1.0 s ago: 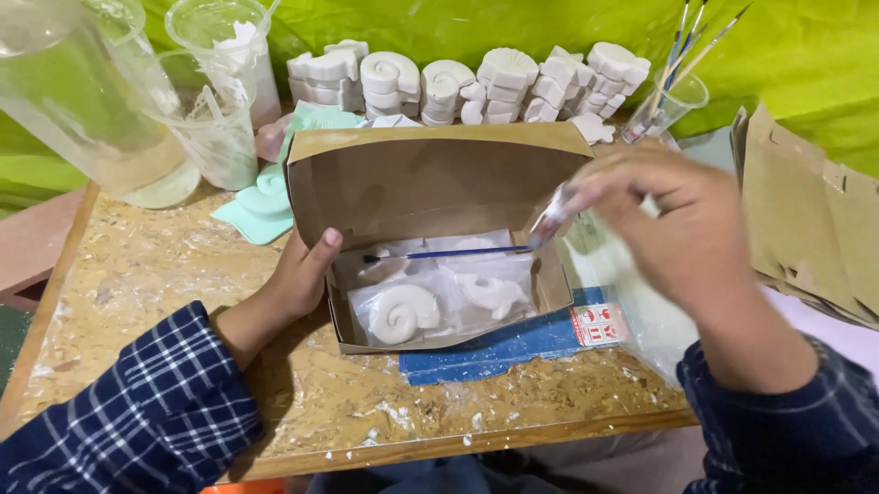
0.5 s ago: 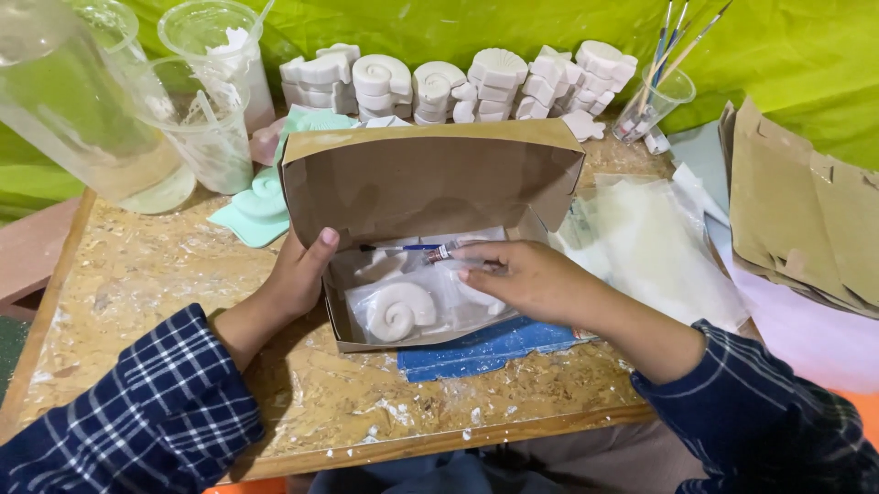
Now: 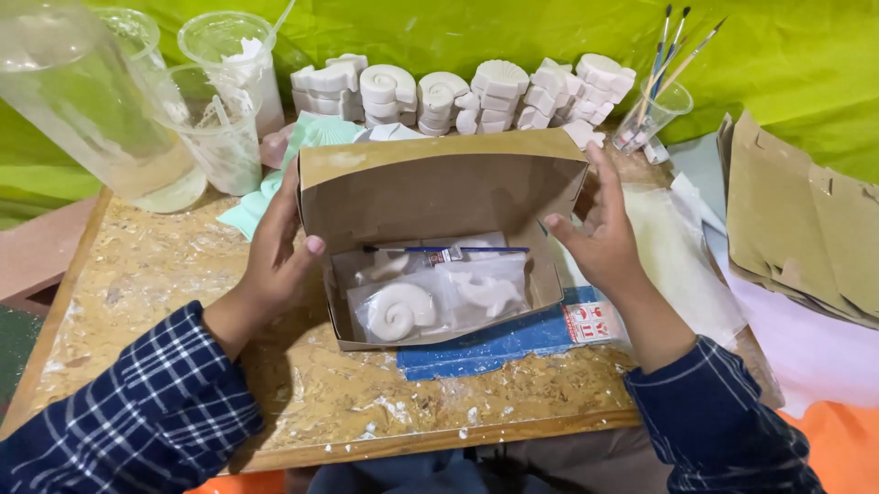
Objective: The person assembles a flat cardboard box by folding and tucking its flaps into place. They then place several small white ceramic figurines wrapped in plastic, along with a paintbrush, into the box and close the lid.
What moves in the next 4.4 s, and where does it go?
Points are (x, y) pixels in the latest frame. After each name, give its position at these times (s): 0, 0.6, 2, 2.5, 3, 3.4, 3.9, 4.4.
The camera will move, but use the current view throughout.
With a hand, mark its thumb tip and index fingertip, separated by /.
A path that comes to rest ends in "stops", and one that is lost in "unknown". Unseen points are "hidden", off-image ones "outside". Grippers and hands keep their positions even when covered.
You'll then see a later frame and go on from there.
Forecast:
brown cardboard box: (439, 244) (450, 249) (450, 272) (447, 265) (416, 334) (126, 406) (82, 404) (101, 371)
left hand: (322, 236)/(297, 149) (300, 268)/(336, 219) (394, 353)/(406, 315) (356, 273)/(330, 245) (318, 376)/(302, 321) (121, 490)/(102, 492) outside unknown
right hand: (555, 211)/(602, 140) (573, 232)/(580, 167) (530, 319)/(502, 283) (537, 329)/(548, 215) (527, 355)/(522, 259) (539, 314)/(533, 249) (541, 295)/(522, 263) (549, 284)/(531, 256)

